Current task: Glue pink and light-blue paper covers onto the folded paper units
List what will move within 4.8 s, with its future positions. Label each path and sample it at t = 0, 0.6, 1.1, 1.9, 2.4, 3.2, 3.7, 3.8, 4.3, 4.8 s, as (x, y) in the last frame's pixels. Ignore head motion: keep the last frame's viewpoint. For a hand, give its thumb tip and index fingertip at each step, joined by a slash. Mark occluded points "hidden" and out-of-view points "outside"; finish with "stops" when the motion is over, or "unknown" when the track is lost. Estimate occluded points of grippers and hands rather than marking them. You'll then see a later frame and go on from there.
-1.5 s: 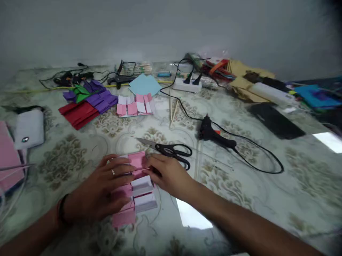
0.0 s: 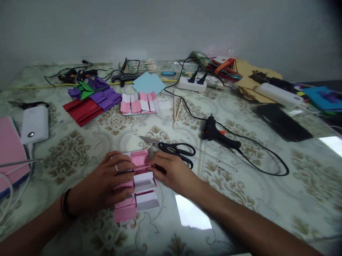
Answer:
left hand: (132, 184)/(136, 182) (130, 181)/(136, 181) (131, 182)/(138, 180) (131, 185)/(136, 182) (130, 181)/(137, 178) (129, 181)/(137, 178) (131, 183)/(139, 180) (130, 181)/(140, 177) (130, 183)/(142, 173) (127, 176)/(139, 164)

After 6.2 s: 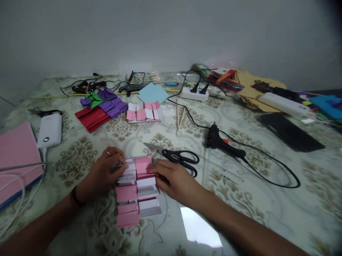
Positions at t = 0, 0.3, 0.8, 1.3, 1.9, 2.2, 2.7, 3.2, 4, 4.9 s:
pink and white folded paper unit: (137, 191) (139, 190) (136, 189) (132, 183) (128, 178) (127, 173) (121, 161) stops
black-handled scissors: (173, 155) (173, 155) (173, 155) (173, 155) (173, 155) (172, 156) (170, 157) (175, 109) (150, 95) (149, 99)
large pink paper sheet: (17, 156) (17, 156) (17, 156) (17, 156) (17, 156) (17, 156) (17, 156) (17, 156) (17, 156) outside
left hand: (125, 163)/(124, 166) (125, 164)/(124, 168) (125, 163)/(123, 162) (123, 161)/(121, 160) (120, 158)/(123, 156) (118, 153)/(116, 149) (110, 148)/(108, 139) (53, 168)/(35, 152) (17, 178)/(8, 172) (14, 180)/(17, 165)
right hand: (153, 176)/(147, 175) (155, 176)/(146, 175) (153, 176)/(146, 172) (152, 176)/(145, 177) (162, 164)/(160, 169) (180, 159)/(180, 158) (185, 163)/(186, 159) (178, 115)/(184, 111) (151, 96)/(155, 94) (152, 94)/(154, 89)

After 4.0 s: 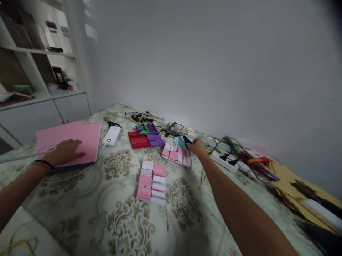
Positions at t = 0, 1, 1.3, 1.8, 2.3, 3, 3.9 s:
pink and white folded paper unit: (152, 182) (152, 182) (152, 182) (152, 182) (155, 162) hidden (180, 166)
large pink paper sheet: (76, 142) (75, 140) (72, 140) (69, 122) (94, 98) (170, 187) (175, 218)
left hand: (86, 151)/(81, 144) (85, 151)/(89, 143) (81, 144)/(88, 135) (89, 115)/(77, 112) (94, 83)/(90, 80) unknown
right hand: (187, 143)/(191, 143) (188, 141)/(191, 139) (187, 141)/(190, 138) (175, 160)/(172, 157) (145, 176)/(143, 166) (200, 209)/(192, 184) (209, 208)/(199, 200)

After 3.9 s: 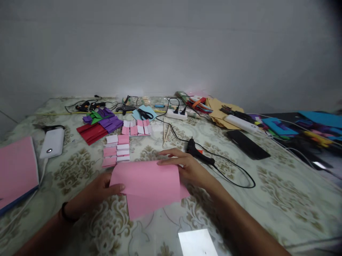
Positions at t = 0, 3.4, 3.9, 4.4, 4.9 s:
large pink paper sheet: (151, 185) (149, 173) (151, 179) (153, 184) (153, 182)
right hand: (167, 165)/(157, 164) (153, 157)/(158, 142) (157, 157)/(163, 141) (155, 164)/(158, 146) (157, 163)/(159, 148)

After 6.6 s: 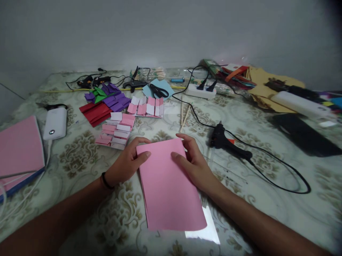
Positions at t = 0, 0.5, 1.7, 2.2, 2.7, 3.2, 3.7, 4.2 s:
right hand: (172, 151)/(175, 136) (173, 150)/(177, 136) (175, 149)/(177, 138) (176, 149)/(178, 138) (176, 149)/(178, 139) (177, 144)/(177, 137) (177, 141)/(181, 150) (180, 138)/(184, 150)

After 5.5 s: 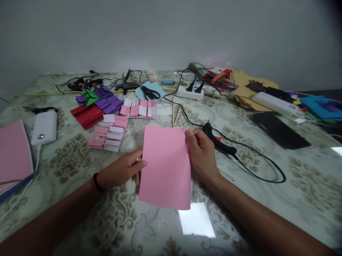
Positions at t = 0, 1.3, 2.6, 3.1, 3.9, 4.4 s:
large pink paper sheet: (166, 167) (158, 152) (156, 142) (156, 137) (154, 130) (153, 127)
left hand: (150, 163)/(148, 166) (144, 154)/(138, 157) (141, 150)/(135, 154) (142, 151)/(137, 151) (144, 152)/(139, 145) (143, 149)/(139, 140)
right hand: (187, 130)/(185, 139) (174, 137)/(180, 154) (169, 141)/(181, 159) (169, 142)/(180, 160) (166, 148)/(178, 166) (166, 151)/(170, 161)

